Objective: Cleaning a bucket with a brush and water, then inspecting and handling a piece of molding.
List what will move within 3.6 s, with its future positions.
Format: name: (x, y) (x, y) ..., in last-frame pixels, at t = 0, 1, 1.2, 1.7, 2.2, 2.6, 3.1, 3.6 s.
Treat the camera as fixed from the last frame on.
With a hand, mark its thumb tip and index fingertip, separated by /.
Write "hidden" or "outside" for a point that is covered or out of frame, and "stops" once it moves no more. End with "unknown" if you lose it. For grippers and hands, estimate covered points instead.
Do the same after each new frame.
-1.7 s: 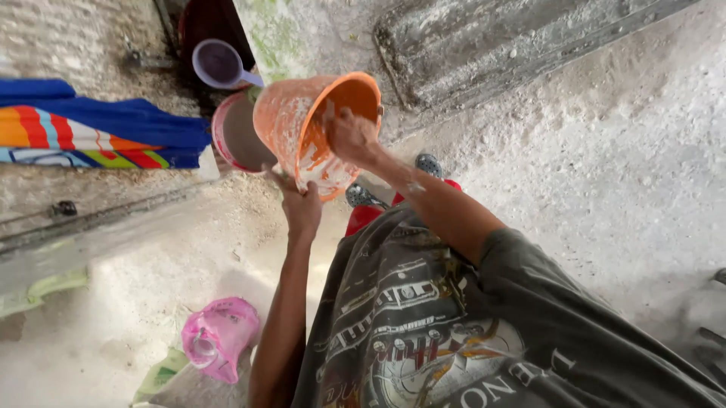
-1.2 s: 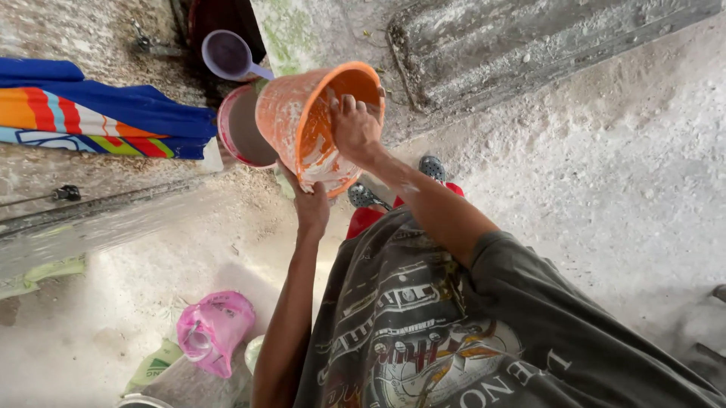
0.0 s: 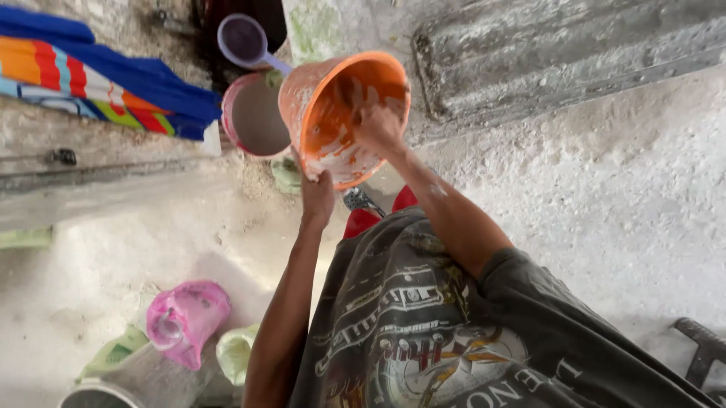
orange plastic bucket: (344, 118) (352, 121) (346, 118) (350, 119) (367, 107) (377, 104) (371, 109) (374, 111)
dark metal hand scraper: (352, 108) (357, 102) (343, 133) (359, 159) (401, 115) (384, 127) (393, 107) (349, 148)
left hand: (329, 171)/(294, 148) (331, 173)/(298, 138) (329, 174)/(294, 140) (334, 174)/(298, 140) (356, 138)/(331, 99) (363, 133)/(338, 95) (355, 141)/(330, 98) (357, 150)/(343, 151)
right hand: (359, 131)/(362, 125) (354, 119)/(365, 119) (362, 145)/(359, 140) (345, 144)/(349, 141) (407, 131)/(405, 117) (393, 141)/(398, 131) (394, 130)/(397, 118) (358, 157)/(360, 157)

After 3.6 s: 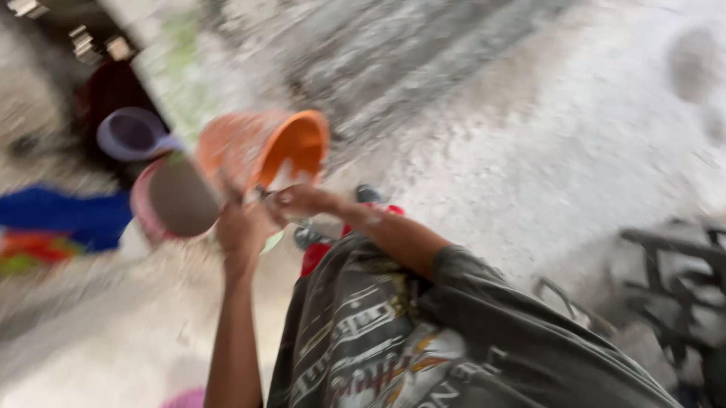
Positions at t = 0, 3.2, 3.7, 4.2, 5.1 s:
orange plastic bucket: (265, 159) (249, 150) (249, 152) (248, 144) (256, 160)
dark metal hand scraper: (267, 196) (303, 141) (303, 165) (302, 150) (310, 179)
left hand: (263, 199)/(252, 205) (264, 192)/(246, 195) (259, 197)/(237, 195) (262, 193)/(244, 193) (268, 207)/(254, 206)
right hand: (279, 201)/(281, 200) (316, 158)/(322, 150) (315, 177)/(325, 173) (317, 163)/(330, 170) (339, 177)/(331, 175)

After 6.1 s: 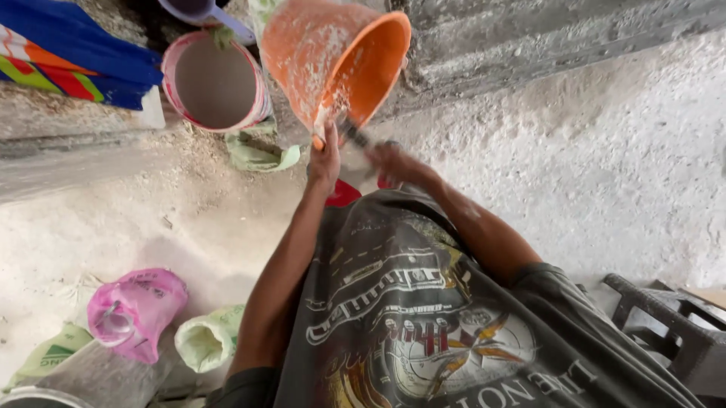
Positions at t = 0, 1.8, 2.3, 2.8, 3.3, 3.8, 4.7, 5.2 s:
orange plastic bucket: (334, 66) (324, 82) (320, 80) (319, 85) (315, 79) (335, 77) (336, 81) (319, 83)
dark metal hand scraper: (357, 137) (339, 140) (352, 115) (361, 98) (327, 121) (363, 102) (349, 123) (357, 79)
left hand: (332, 128)/(323, 128) (317, 138)/(294, 136) (316, 141)/(299, 143) (313, 140)/(296, 139) (311, 130)/(283, 127) (324, 121)/(293, 94) (320, 133)/(284, 95) (314, 137)/(271, 120)
right hand: (364, 149)/(373, 165) (367, 144)/(356, 139) (358, 138)/(372, 142) (375, 118)/(362, 119) (339, 137)/(352, 137) (364, 119)/(366, 108) (367, 136)/(366, 121) (360, 103)/(372, 88)

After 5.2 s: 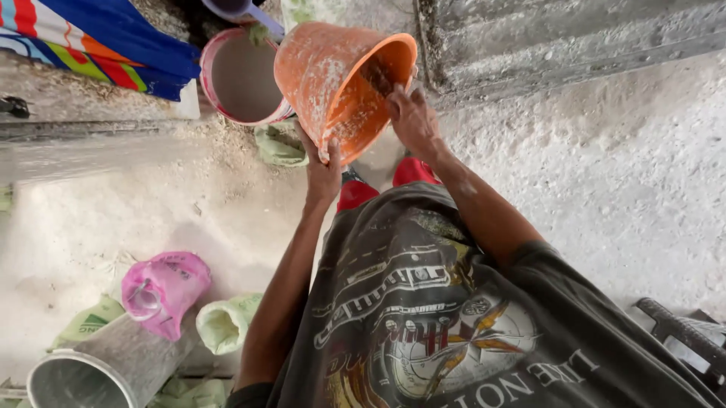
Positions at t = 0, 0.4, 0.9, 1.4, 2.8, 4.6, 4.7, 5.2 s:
orange plastic bucket: (344, 87) (339, 95) stops
dark metal hand scraper: (382, 84) (365, 100) (358, 110) (331, 146) (378, 102) (375, 110) (374, 117) (371, 122)
left hand: (336, 139)/(296, 121) (331, 145)/(294, 132) (329, 148)/(295, 137) (331, 151)/(302, 140) (330, 147)/(310, 142) (335, 150)/(318, 145) stops
right hand: (384, 107)/(396, 93) (379, 119)/(375, 91) (368, 123)/(367, 132) (327, 154)/(334, 159) (390, 120)/(403, 114) (386, 132)/(398, 130) (382, 133)/(387, 129) (381, 141)/(378, 131)

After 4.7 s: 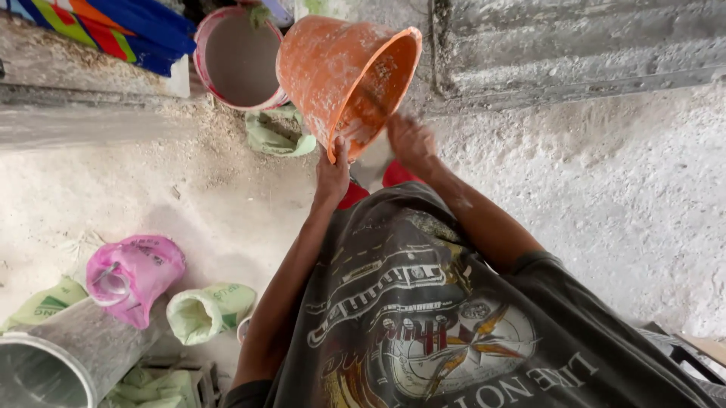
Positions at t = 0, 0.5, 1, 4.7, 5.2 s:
orange plastic bucket: (347, 82) (349, 84) (350, 79) (330, 98) (330, 93)
dark metal hand scraper: (381, 110) (378, 115) (389, 96) (348, 143) (340, 149)
left hand: (341, 140)/(319, 132) (348, 140)/(325, 133) (352, 135)/(331, 123) (327, 143)/(312, 138) (324, 141)/(306, 137)
right hand: (388, 127)/(392, 123) (387, 135)/(384, 125) (399, 124)/(403, 124) (360, 150)/(366, 161) (370, 159)/(373, 161)

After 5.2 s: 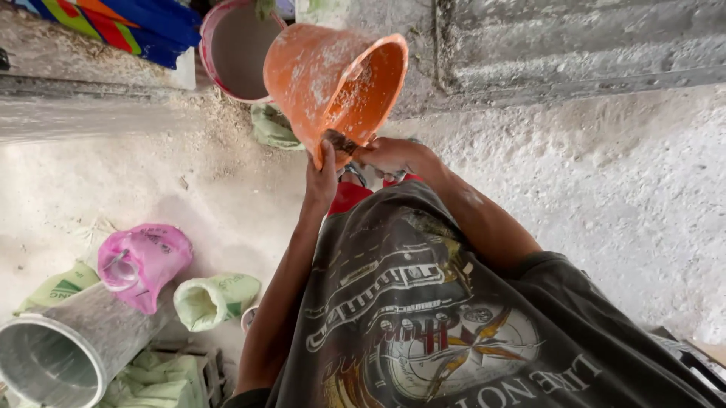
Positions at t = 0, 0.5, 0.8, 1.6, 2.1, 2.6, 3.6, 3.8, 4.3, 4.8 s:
orange plastic bucket: (336, 88) (339, 86) (340, 86) (341, 80) (335, 88) (337, 93) (322, 94) (247, 87) (223, 198) (224, 191)
dark metal hand scraper: (346, 145) (381, 90) (374, 82) (360, 70) (394, 96) (369, 161) (356, 153) (363, 112) (304, 107) (296, 113)
left hand: (328, 137)/(311, 132) (333, 136)/(307, 126) (333, 135)/(304, 125) (322, 129)/(290, 118) (316, 133)/(285, 128) (333, 140)/(308, 137) (317, 149)/(313, 146) (258, 151)/(256, 150) (253, 220)/(262, 215) (250, 218)/(266, 210)
right hand: (376, 155)/(379, 158) (408, 118)/(398, 110) (384, 110)/(378, 82) (366, 94)/(354, 71) (400, 116)/(404, 107) (389, 175)/(393, 169) (370, 174)/(376, 173) (368, 138)/(371, 128) (329, 123)/(320, 113) (305, 117)/(316, 116)

